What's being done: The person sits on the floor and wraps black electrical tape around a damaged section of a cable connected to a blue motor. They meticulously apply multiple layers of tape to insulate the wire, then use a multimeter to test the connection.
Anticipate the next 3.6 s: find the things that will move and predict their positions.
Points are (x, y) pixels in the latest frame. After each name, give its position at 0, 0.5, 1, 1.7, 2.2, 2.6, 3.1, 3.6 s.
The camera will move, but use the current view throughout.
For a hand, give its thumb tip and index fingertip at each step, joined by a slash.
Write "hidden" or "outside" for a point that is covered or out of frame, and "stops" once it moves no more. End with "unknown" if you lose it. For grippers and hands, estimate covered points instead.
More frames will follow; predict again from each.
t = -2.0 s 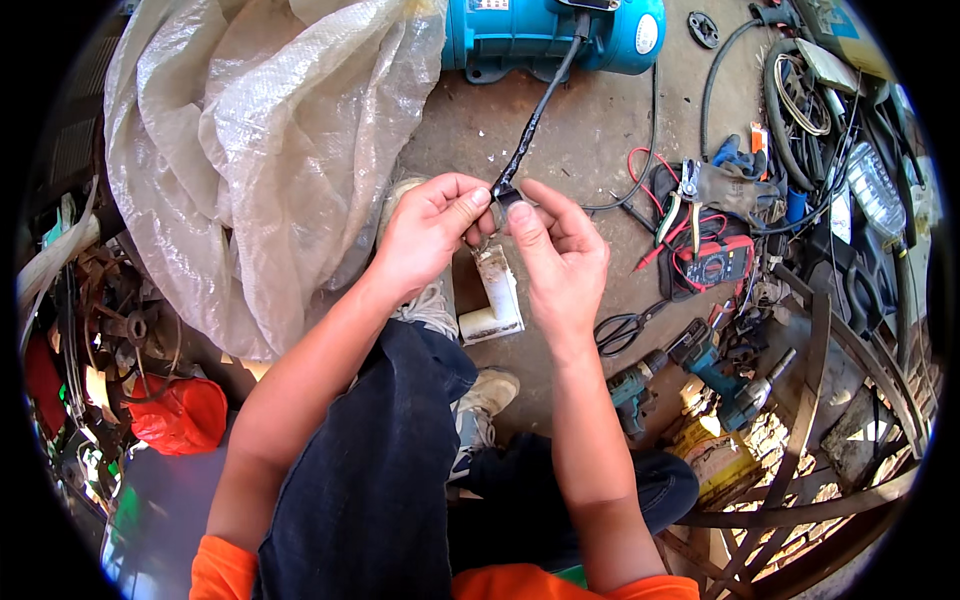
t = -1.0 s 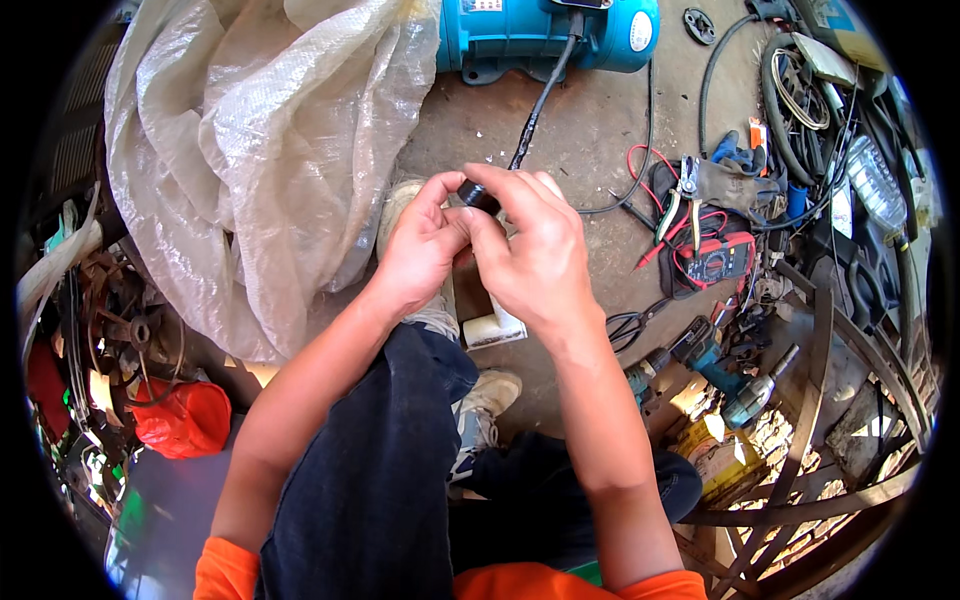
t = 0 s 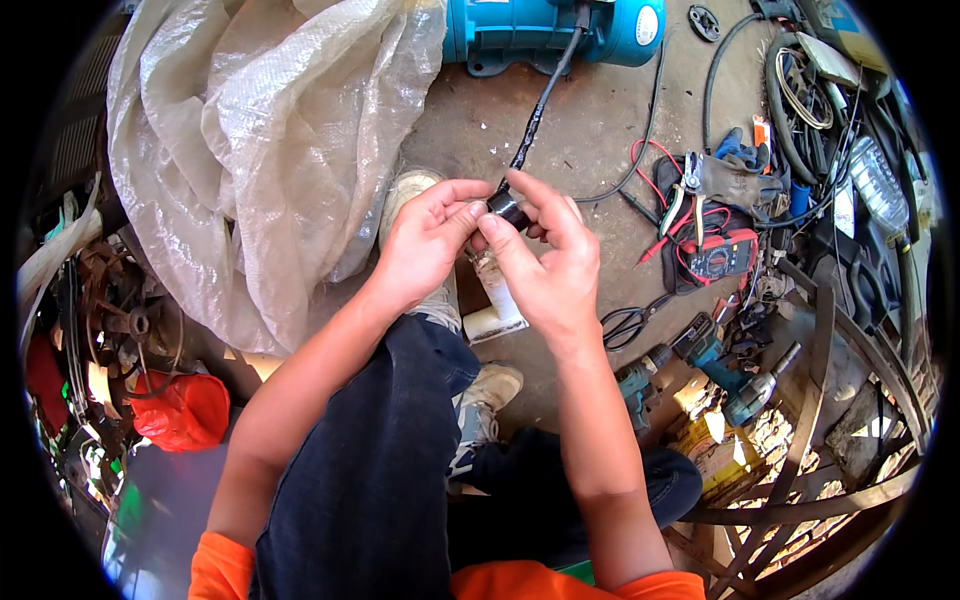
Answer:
black electrical tape roll: (509, 208) (481, 208) (466, 198) (467, 214) (472, 226) (465, 220) (457, 215) hidden
black motor cable: (518, 160) (500, 173) (515, 170) (493, 180) (514, 177) (500, 194) (491, 187) (498, 198)
left hand: (480, 206)/(490, 189) (473, 214)/(488, 216) (479, 219)/(465, 177) (469, 221)/(490, 214) (477, 233)/(479, 195) (474, 229)/(495, 214) (464, 230)/(470, 210) (476, 234)/(484, 225)
right hand: (491, 222)/(513, 181) (497, 200)/(483, 190) (459, 236)/(464, 189) (489, 205)/(478, 197) (475, 241)/(475, 204) (501, 222)/(492, 213) (530, 189)/(548, 154) (501, 230)/(500, 222)

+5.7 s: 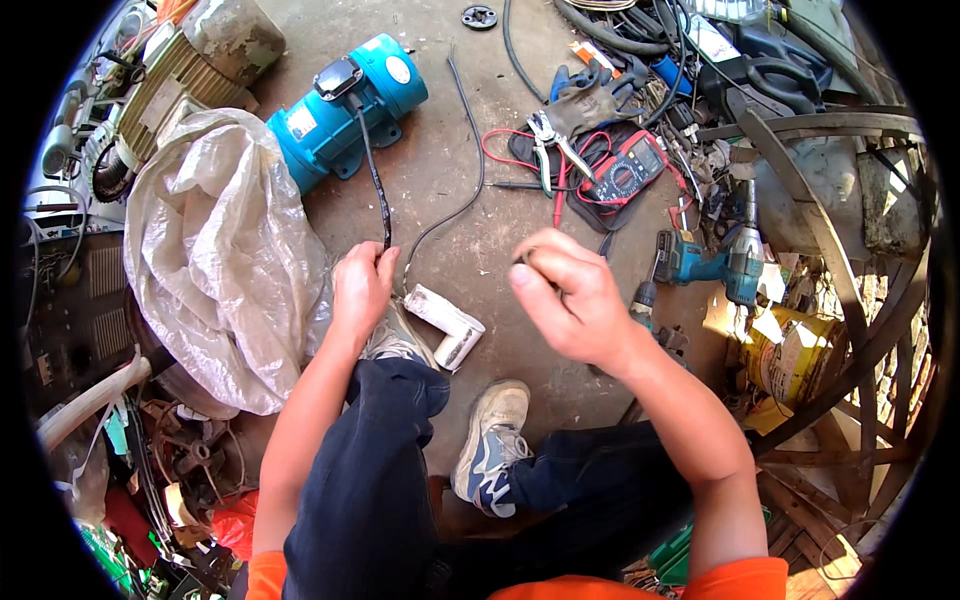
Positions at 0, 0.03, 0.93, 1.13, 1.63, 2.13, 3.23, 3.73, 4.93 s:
black electrical tape roll: (523, 262) (549, 274) (697, 317) (722, 398) (739, 517) (716, 500) hidden hidden hidden
black motor cable: (387, 232) (385, 233) (361, 222) stops
pliers with pale handles: (552, 147) (552, 147) (552, 147) (552, 147) (552, 147) (552, 147) (552, 147) (558, 160) (621, 337)
red multimeter probe: (558, 207) (558, 207) (558, 207) (558, 207) (558, 207) (558, 207) (558, 207) hidden (537, 192)
black multimeter probe: (514, 186) (514, 186) (514, 186) (514, 186) (514, 186) (514, 186) (514, 186) (540, 208) hidden
left hand: (394, 249)/(384, 254) (392, 250)/(379, 254) (499, 161)/(547, 57) (654, 547)/(737, 482) (606, 511)/(664, 441) (540, 460)/(561, 344) (501, 200)/(485, 190) (539, 190)/(527, 186) (522, 204)/(532, 189)
right hand: (520, 283)/(537, 292) (547, 288)/(564, 296) (668, 337)/(670, 342) (663, 344)/(676, 326) (740, 511)/(750, 505) (712, 498)/(726, 494) (622, 246)/(620, 244) (568, 180)/(571, 173) (623, 195)/(624, 202)

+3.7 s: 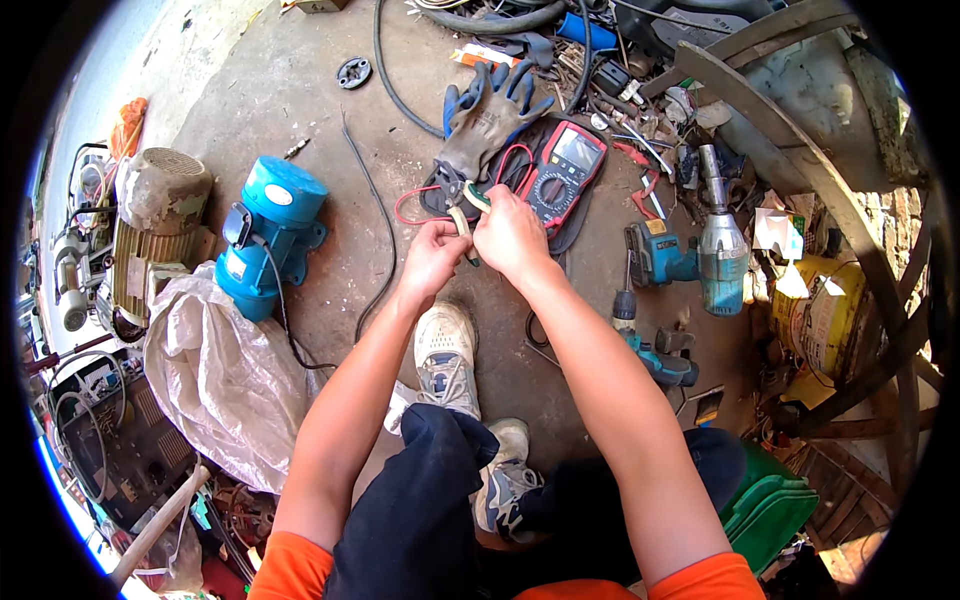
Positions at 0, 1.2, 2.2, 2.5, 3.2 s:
black motor cable: (294, 348) (294, 348) (294, 348) (392, 275) (409, 286)
pliers with pale handles: (463, 204) (591, 367) stops
red multimeter probe: hidden (462, 239) (512, 236) (529, 235) (603, 287)
black multimeter probe: (470, 255) hidden (458, 260) (536, 214) (607, 233)
left hand: (464, 235)/(457, 232) (444, 264)/(450, 244) (453, 273)/(458, 253) (357, 132)/(337, 129) (438, 196)/(448, 180)
right hand: (487, 216)/(493, 204) (561, 203)/(568, 207) (461, 289)/(466, 261) (520, 255)/(521, 270) (601, 310)/(592, 290)

